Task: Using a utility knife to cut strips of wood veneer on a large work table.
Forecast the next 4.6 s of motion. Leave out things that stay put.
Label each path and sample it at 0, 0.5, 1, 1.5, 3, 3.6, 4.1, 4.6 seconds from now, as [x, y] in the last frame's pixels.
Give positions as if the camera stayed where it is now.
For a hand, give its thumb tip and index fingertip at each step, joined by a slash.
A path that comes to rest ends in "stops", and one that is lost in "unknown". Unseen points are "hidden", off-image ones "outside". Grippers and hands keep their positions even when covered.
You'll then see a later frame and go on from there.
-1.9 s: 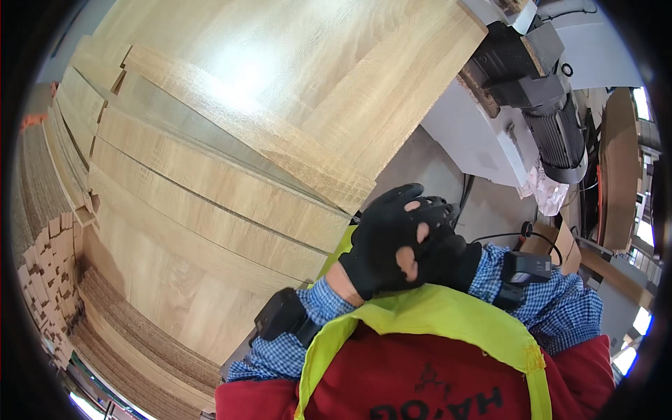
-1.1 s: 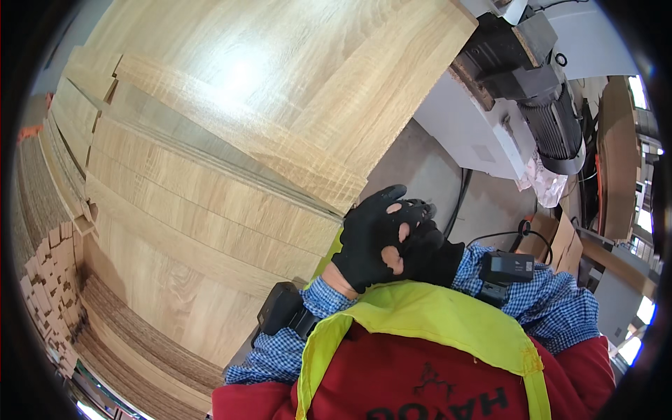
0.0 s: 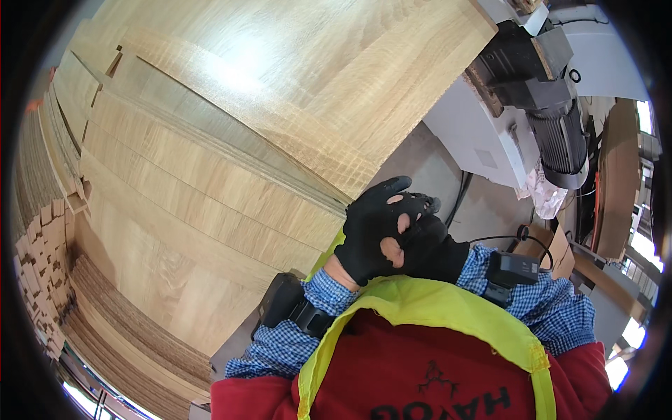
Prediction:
red utility knife: hidden [394, 216] [284, 179] [332, 299] [197, 410] [189, 390] [157, 370] [181, 343]
first bundle of wood strips: [210, 163] [210, 163] [200, 165] [255, 240] [154, 370] [150, 361] [137, 361] [129, 359]
left hand: [426, 223]/[428, 204] [351, 262]/[323, 237] [210, 225]/[178, 227] [270, 328]/[238, 318] [174, 404]/[171, 390] outside/[214, 408] [196, 394]/[189, 391] [177, 413]/[170, 404]
right hand: [382, 251]/[384, 243] [405, 235]/[400, 210] [260, 165]/[269, 131] [318, 306]/[320, 277] [175, 407]/[179, 400] [168, 386]/[173, 381] [138, 368]/[147, 361] [154, 328]/[161, 332]

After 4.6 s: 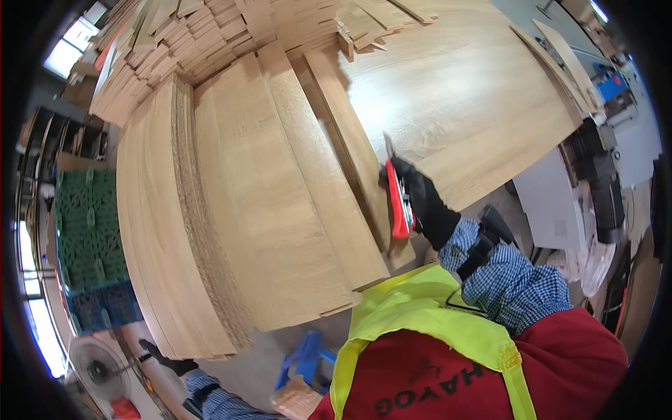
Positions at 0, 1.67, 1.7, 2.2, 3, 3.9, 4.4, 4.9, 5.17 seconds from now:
red utility knife: [397, 194] [392, 199] [408, 190] [577, 95] [557, 93] [585, 85] [549, 93] [538, 93] [545, 90]
second bundle of wood strips: [551, 71] [551, 71] [551, 71] [556, 63] [535, 74] [523, 71] [520, 81] [515, 89] [518, 89]
light oak veneer board: [569, 61] [569, 61] [569, 61] [569, 61] [569, 61] [565, 62] [531, 74] hidden hidden
left hand: [165, 340]/[160, 325] [290, 230]/[280, 213] [300, 229]/[291, 211] [483, 192]/[475, 184] [531, 88]/[529, 74] [561, 76]/[557, 70] [516, 78]/[504, 70] [510, 83]/[498, 66] [510, 82]/[501, 65]
right hand: [392, 156]/[381, 171] [393, 166]/[387, 183] [413, 159]/[405, 175] [574, 85]/[574, 91] [559, 79]/[559, 84] [580, 72]/[580, 76] [546, 79]/[544, 84] [536, 79]/[536, 83] [543, 80]/[540, 81]

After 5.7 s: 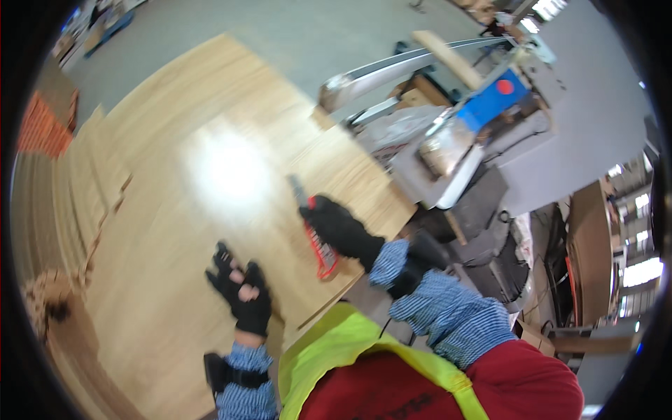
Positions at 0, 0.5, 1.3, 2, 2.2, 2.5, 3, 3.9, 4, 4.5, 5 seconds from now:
red utility knife: [317, 236] [450, 167] [400, 129] [296, 194] [276, 221] [232, 287] [337, 390] [293, 385] [298, 373] hidden hidden
second bundle of wood strips: [278, 220] [284, 205] [249, 189] [261, 220] [247, 236] [213, 299] [230, 293] [219, 282] [215, 287] [203, 307] [203, 307]
light oak veneer panel: [449, 59] [449, 59] [358, 116] [268, 203] hidden hidden hidden hidden hidden hidden hidden
left hand: [250, 266]/[228, 245] [278, 178]/[272, 152] [336, 146]/[325, 136] [226, 228]/[202, 217] [222, 233]/[199, 222] [186, 299]/[165, 288] [139, 257]/[117, 235] [118, 256]/[105, 234] [115, 267]/[102, 246] [335, 406]/[334, 385] [337, 403]/[334, 387]
right hand: [304, 211]/[313, 217] [445, 139]/[442, 152] [395, 107]/[392, 111] [282, 178]/[294, 189] [264, 197]/[279, 205] [214, 263]/[233, 263] [334, 374]/[333, 373] [282, 371]/[293, 378] [293, 382]/[304, 379] [330, 398]/[319, 389] [320, 394]/[312, 384]

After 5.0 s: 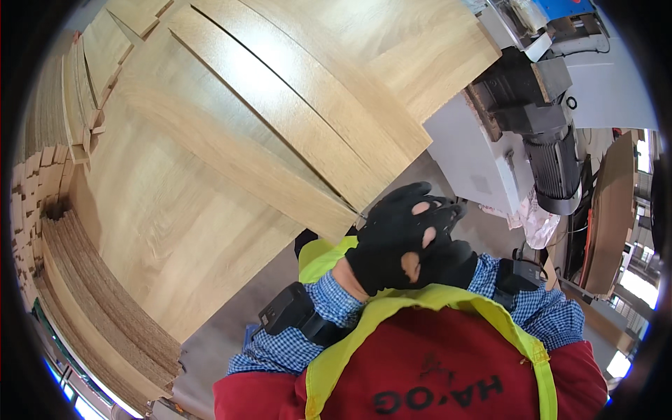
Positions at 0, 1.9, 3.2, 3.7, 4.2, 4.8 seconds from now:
left hand: [452, 242]/[452, 213] [329, 165]/[318, 111] [414, 195]/[413, 151] [454, 212]/[455, 187] [448, 205]/[446, 187] [434, 196]/[436, 187]
right hand: [405, 246]/[394, 233] [425, 247]/[421, 246] [406, 215]/[400, 194] [421, 203]/[414, 193] [414, 203]/[403, 196] [378, 222]/[377, 212]

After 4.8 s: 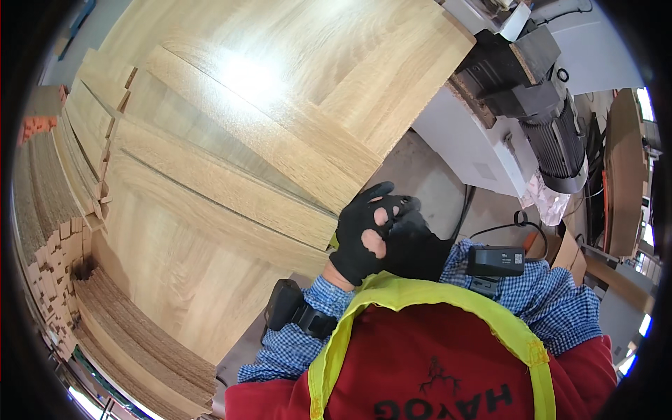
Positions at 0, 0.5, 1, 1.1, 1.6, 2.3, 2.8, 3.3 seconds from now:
red utility knife: hidden [386, 229] [355, 208] [360, 211] [380, 207] hidden hidden hidden
second bundle of wood strips: [236, 152] [236, 152] [243, 149] [251, 148] stops
left hand: [410, 218]/[411, 208] [240, 108]/[184, 79] [178, 82]/[159, 62] [165, 96]/[152, 78] [219, 115]/[203, 74] [441, 222]/[450, 197] [438, 199]/[438, 177] [431, 205]/[430, 184]
right hand: [365, 243]/[363, 235] [389, 245]/[395, 235] [349, 191]/[352, 204] [348, 197]/[359, 206] [404, 220]/[405, 212] [425, 218]/[411, 217] [391, 214]/[385, 206] [391, 227]/[393, 224]

